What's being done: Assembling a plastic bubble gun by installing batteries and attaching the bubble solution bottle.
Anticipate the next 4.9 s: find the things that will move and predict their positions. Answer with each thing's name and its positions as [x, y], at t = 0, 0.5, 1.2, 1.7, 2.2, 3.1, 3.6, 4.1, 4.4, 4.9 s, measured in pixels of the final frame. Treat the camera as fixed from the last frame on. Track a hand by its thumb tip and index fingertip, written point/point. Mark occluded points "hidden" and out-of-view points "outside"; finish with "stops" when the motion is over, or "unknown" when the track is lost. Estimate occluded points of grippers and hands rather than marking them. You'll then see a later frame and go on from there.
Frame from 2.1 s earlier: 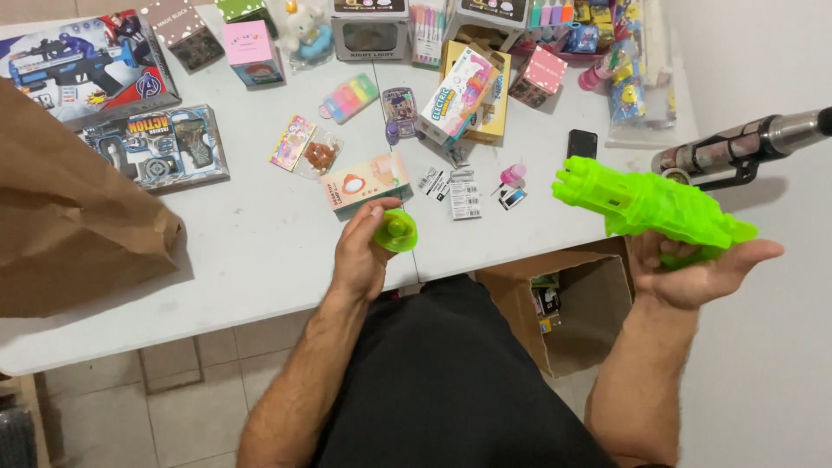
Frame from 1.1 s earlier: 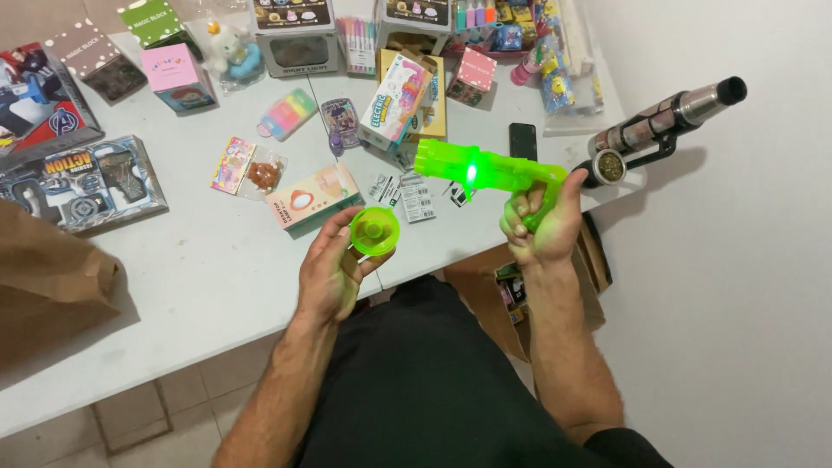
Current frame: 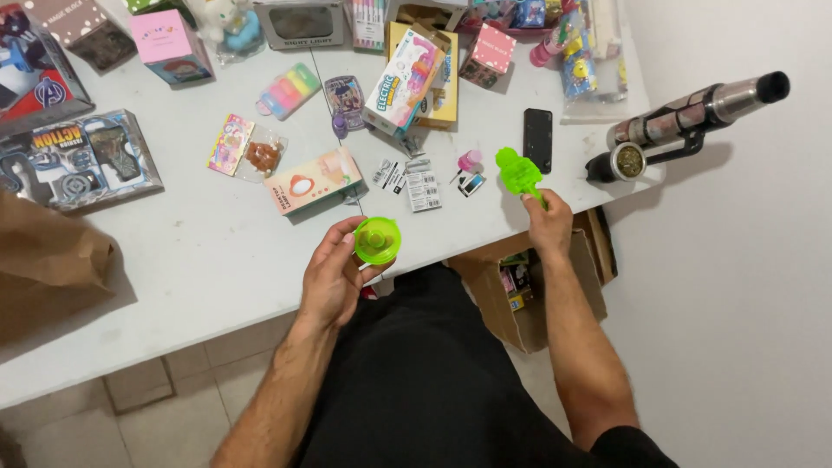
green plastic bubble gun: [520, 174] [501, 166] [498, 160] stops
small round green dish: [377, 241] [427, 210] [399, 233] stops
pink bubble solution bottle: [469, 162] [469, 162] [490, 137] [478, 171] [441, 282] hidden hidden hidden hidden hidden
pale pink bottle cap: [474, 157] [474, 157] [480, 144] [478, 181] [440, 272] hidden hidden hidden [433, 219] [420, 230]
left hand: [348, 237]/[361, 221] [400, 210]/[406, 202] [379, 239]/[371, 239] [392, 224]/[389, 215] [421, 291]/[425, 271] [436, 265]/[439, 260] [435, 272]/[425, 260] [439, 224]/[437, 207] [435, 222]/[426, 212] [415, 236]/[424, 230]
right hand: [528, 193]/[525, 197] [492, 204]/[502, 190] [501, 136]/[491, 124] [491, 161]/[469, 149] [432, 300]/[427, 285] [405, 271]/[417, 268] [404, 278]/[411, 270] [412, 212]/[418, 219] [425, 223]/[416, 217] [400, 240]/[409, 237]

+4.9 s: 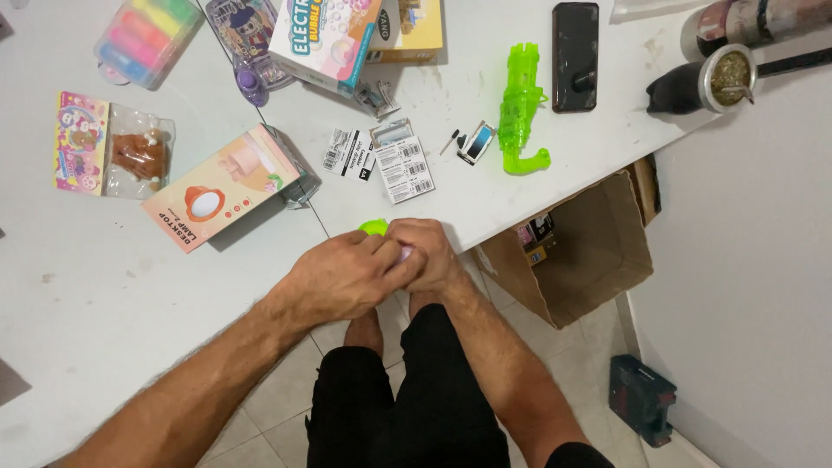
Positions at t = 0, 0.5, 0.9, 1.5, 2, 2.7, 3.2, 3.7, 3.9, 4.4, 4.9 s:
pink bubble solution bottle: hidden hidden hidden hidden hidden [414, 251] [405, 247] [397, 248] [397, 250] [393, 250] [397, 278]
pale pink bottle cap: [404, 254] [405, 247] [399, 247] [392, 246] [400, 257] hidden hidden hidden hidden [311, 264] [390, 279]
left hand: [395, 275]/[410, 258] [390, 267]/[392, 240] [397, 306]/[378, 272] [403, 269]/[398, 238] [418, 259]/[388, 250] [331, 230]/[336, 257] [320, 257]/[333, 272] [319, 260]/[330, 272] [317, 260]/[330, 273] [324, 269]/[321, 252] [402, 288]/[390, 273]
right hand: [377, 266]/[391, 255] [408, 280]/[385, 240] [362, 276]/[364, 264] [380, 260]/[385, 244] [386, 251]/[390, 245] [402, 255]/[406, 236] [398, 251]/[400, 234] [398, 252]/[393, 238] [399, 253]/[393, 239] [383, 263]/[388, 233] [387, 293]/[394, 257]

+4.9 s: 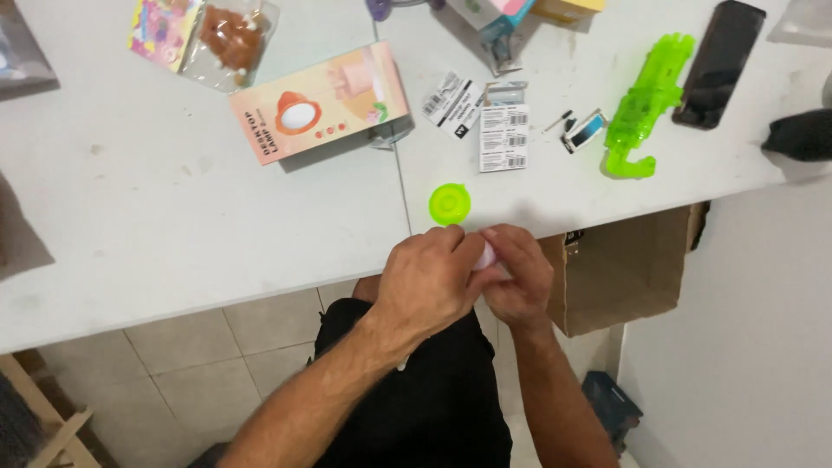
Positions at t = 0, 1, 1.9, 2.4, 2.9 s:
green plastic bubble gun: [646, 104] [646, 104] [703, 187] [496, 230] [476, 218]
pink bubble solution bottle: [487, 256] [587, 183] [570, 190] stops
pale pink bottle cap: [482, 255] hidden [575, 190] stops
left hand: [493, 268]/[480, 248] [582, 226]/[582, 209] [467, 291]/[470, 260] [285, 426]/[278, 405] [284, 429]/[282, 409]
right hand: [468, 268]/[487, 232] [620, 181]/[652, 158] [797, 246]/[726, 249] [544, 238]/[546, 249] [495, 228]/[514, 239]

